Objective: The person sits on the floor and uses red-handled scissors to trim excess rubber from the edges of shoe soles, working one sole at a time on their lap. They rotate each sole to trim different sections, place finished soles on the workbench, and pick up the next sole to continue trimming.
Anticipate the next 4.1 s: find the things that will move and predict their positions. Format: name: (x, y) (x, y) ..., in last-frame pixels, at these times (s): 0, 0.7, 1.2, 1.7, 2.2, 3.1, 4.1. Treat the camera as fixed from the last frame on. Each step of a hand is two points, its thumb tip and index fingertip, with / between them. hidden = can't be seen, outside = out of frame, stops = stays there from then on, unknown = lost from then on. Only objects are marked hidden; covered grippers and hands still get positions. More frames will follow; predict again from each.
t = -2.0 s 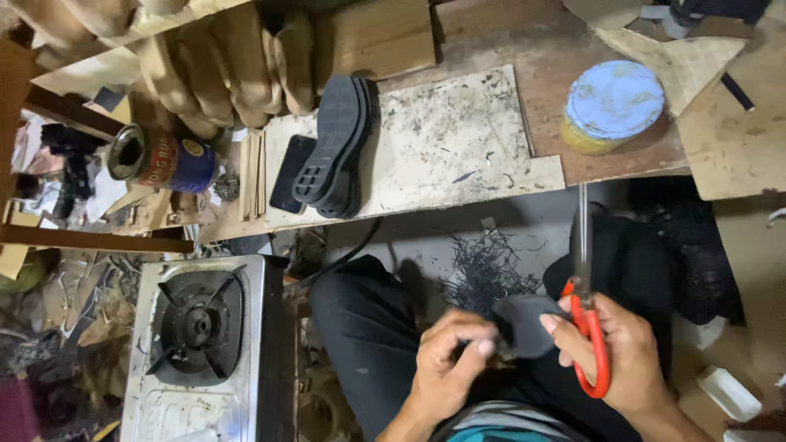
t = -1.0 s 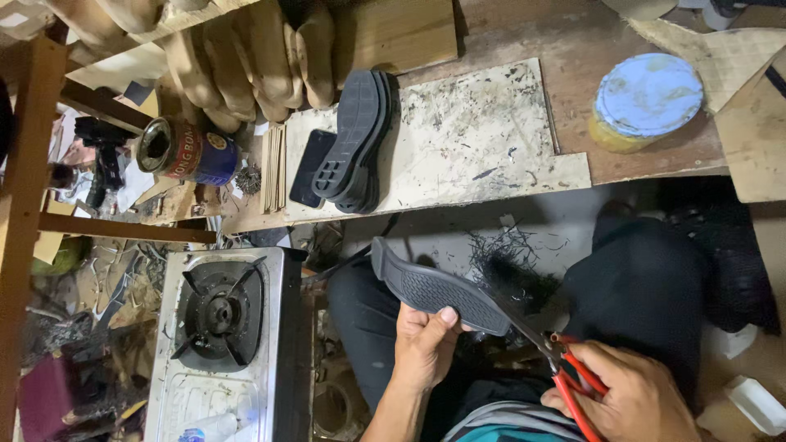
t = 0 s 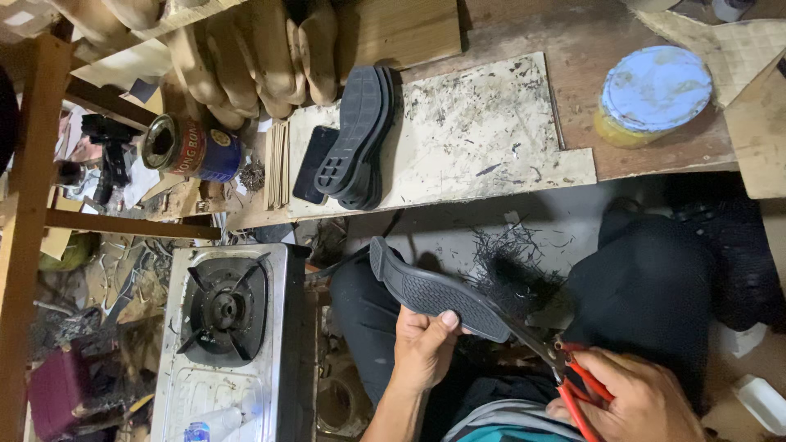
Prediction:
red-handled scissors: (556, 361) (554, 358) (557, 357) (555, 357) (562, 314) (577, 352) (580, 364)
black rubber shoe sole: (438, 292) (432, 293) (436, 294) (445, 302) (478, 309) (473, 313) (475, 336)
left hand: (451, 315)/(441, 288) (448, 314)/(441, 292) (450, 318)/(443, 289) (457, 326)/(453, 295) (489, 339)/(491, 313) (462, 310)/(467, 305) (470, 333)/(475, 326)
right hand: (556, 406)/(565, 350) (560, 407)/(564, 355) (561, 404)/(566, 350) (562, 407)/(569, 358) (539, 363)/(556, 331) (578, 400)/(586, 341) (594, 421)/(587, 354)

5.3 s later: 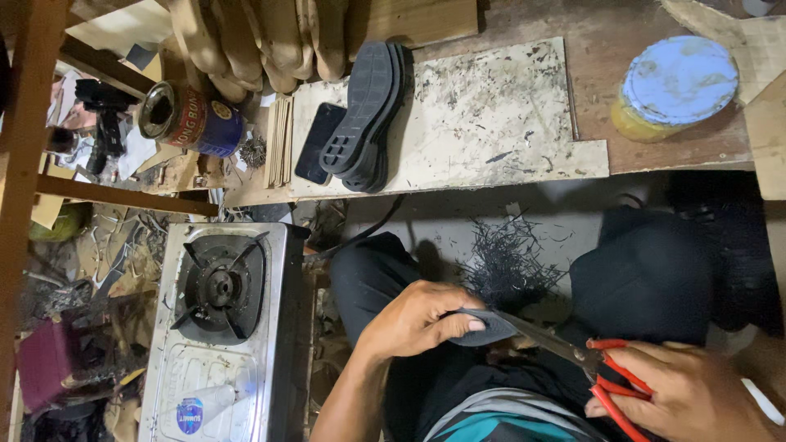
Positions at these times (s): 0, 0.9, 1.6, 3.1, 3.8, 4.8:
red-handled scissors: (587, 360) (544, 333) (550, 305) (651, 268) (640, 274) (625, 296)
black rubber shoe sole: (481, 327) (467, 300) (471, 302) (565, 278) (556, 282) (365, 85)
left hand: (480, 330)/(483, 318) (440, 279)/(450, 273) (446, 244)/(480, 227) (495, 313)/(503, 327) (503, 316)/(501, 334) (342, 115)/(345, 95)
right hand: (613, 427)/(605, 400) (546, 367)/(545, 336) (527, 368)/(526, 329) (589, 301)/(603, 279) (578, 308)/(594, 285) (583, 327)/(600, 308)

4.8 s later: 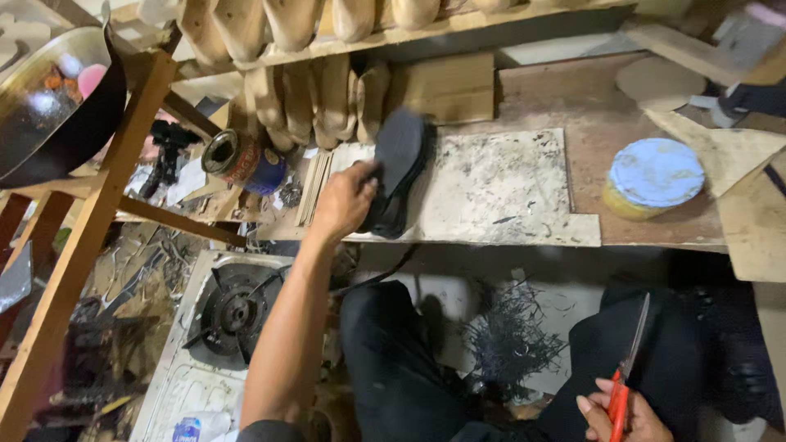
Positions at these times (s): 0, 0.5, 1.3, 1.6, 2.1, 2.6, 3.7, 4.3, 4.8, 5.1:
red-handled scissors: (623, 372) (604, 383) (554, 207) (551, 191) (552, 201) stops
stack of black rubber soles: (395, 184) (395, 184) (425, 163) (432, 161) (408, 175) (481, 352) outside outside outside outside
left hand: (374, 179)/(378, 163) (398, 178)/(388, 187) (439, 188)/(416, 140) (442, 171)/(426, 147) (424, 186)/(419, 172) (479, 370)/(495, 320) outside outside outside outside
right hand: (582, 401)/(599, 383) (568, 408)/(588, 394) (558, 233)/(573, 218) (553, 214)/(573, 203) (528, 262)/(543, 236) outside/(565, 371) outside outside outside outside

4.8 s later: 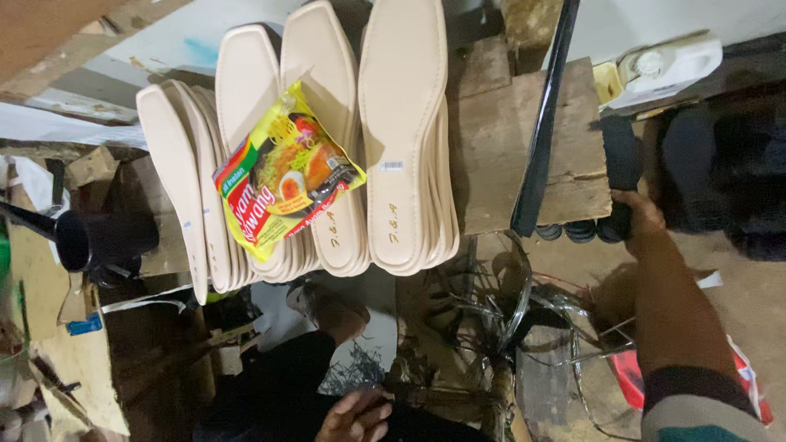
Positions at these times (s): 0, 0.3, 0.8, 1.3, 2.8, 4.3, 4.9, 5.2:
stack of black rubber soles: (688, 169) (688, 169) (688, 169) (676, 160) hidden outside outside outside
left hand: (347, 422)/(355, 385) (356, 404)/(362, 371) (359, 406)/(359, 375) (371, 405)/(369, 382) (344, 358)/(347, 303) outside outside outside
right hand: (609, 173)/(614, 187) (611, 174)/(619, 177) (753, 183)/(742, 232) (644, 183)/(668, 158) (404, 266)/(399, 235) outside outside outside

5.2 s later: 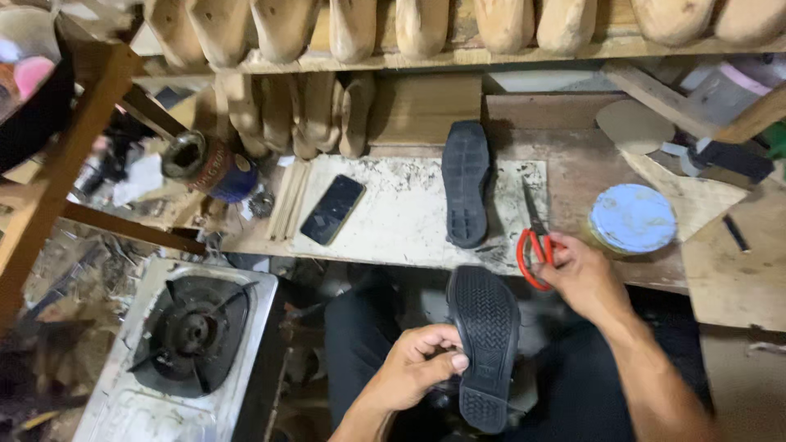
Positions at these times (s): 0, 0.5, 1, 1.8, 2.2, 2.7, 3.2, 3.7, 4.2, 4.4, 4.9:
red-handled scissors: (537, 228) (553, 362) (534, 385) (537, 428) (525, 431) (518, 436) (516, 436) (520, 437) (518, 430) (521, 437) (521, 424)
black rubber shoe sole: (484, 344) (487, 345) (458, 314) (434, 297) (438, 308) (432, 311) (429, 312) (429, 313) (438, 327) (441, 331) (454, 338)
left hand: (463, 358)/(475, 344) (488, 377)/(501, 351) (469, 348)/(466, 311) (449, 335)/(443, 298) (451, 342)/(444, 302) (444, 338)/(430, 299) (443, 339)/(429, 303) (444, 341)/(431, 305) (451, 359)/(444, 318) (452, 364)/(445, 322) (466, 373)/(459, 328)
right hand: (543, 269)/(554, 237) (543, 405)/(539, 377) (533, 420)/(523, 408) outside/(524, 431) outside/(536, 434) outside/(527, 436) outside/(525, 430) outside/(523, 440) outside/(525, 436) outside/(518, 437) outside/(514, 435)

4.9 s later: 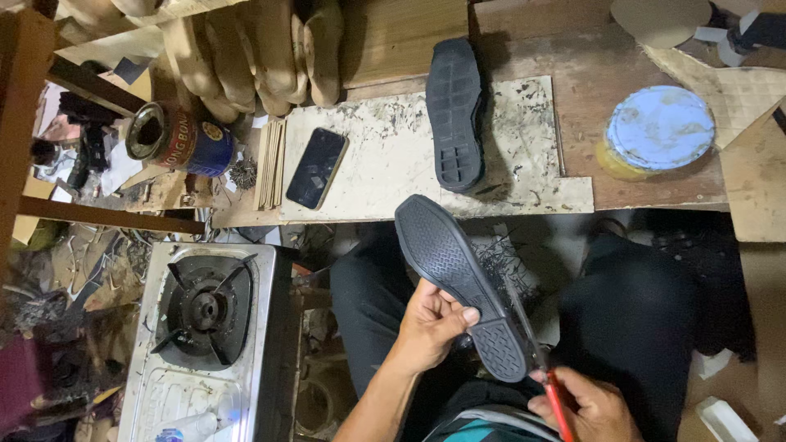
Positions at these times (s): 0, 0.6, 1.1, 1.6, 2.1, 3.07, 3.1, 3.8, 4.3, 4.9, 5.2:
red-handled scissors: (542, 360) (538, 352) (537, 353) (534, 351) (536, 347) (540, 358) (540, 358) (547, 351) (548, 354) (564, 372) (566, 375)
black rubber shoe sole: (458, 282) (467, 295) (469, 303) (466, 302) (472, 307) (478, 317) (478, 317) (474, 310) (479, 325) (480, 337) (482, 340)
left hand: (474, 318)/(464, 271) (459, 296)/(445, 255) (465, 303)/(453, 263) (462, 304)/(451, 264) (469, 317)/(459, 272) (475, 328)/(473, 283) (474, 329)/(473, 284) (461, 308)/(462, 290) (467, 323)/(472, 306) (468, 335)/(473, 321) (468, 337)/(473, 323)
right hand: (530, 401)/(535, 371) (522, 384)/(545, 347) (518, 391)/(545, 342) (518, 387)/(548, 345) (521, 389)/(540, 340) (525, 390)/(541, 340) (524, 390)/(541, 340) (536, 392)/(550, 350) (538, 397)/(552, 348) (563, 427)/(569, 368) (567, 432)/(572, 376)

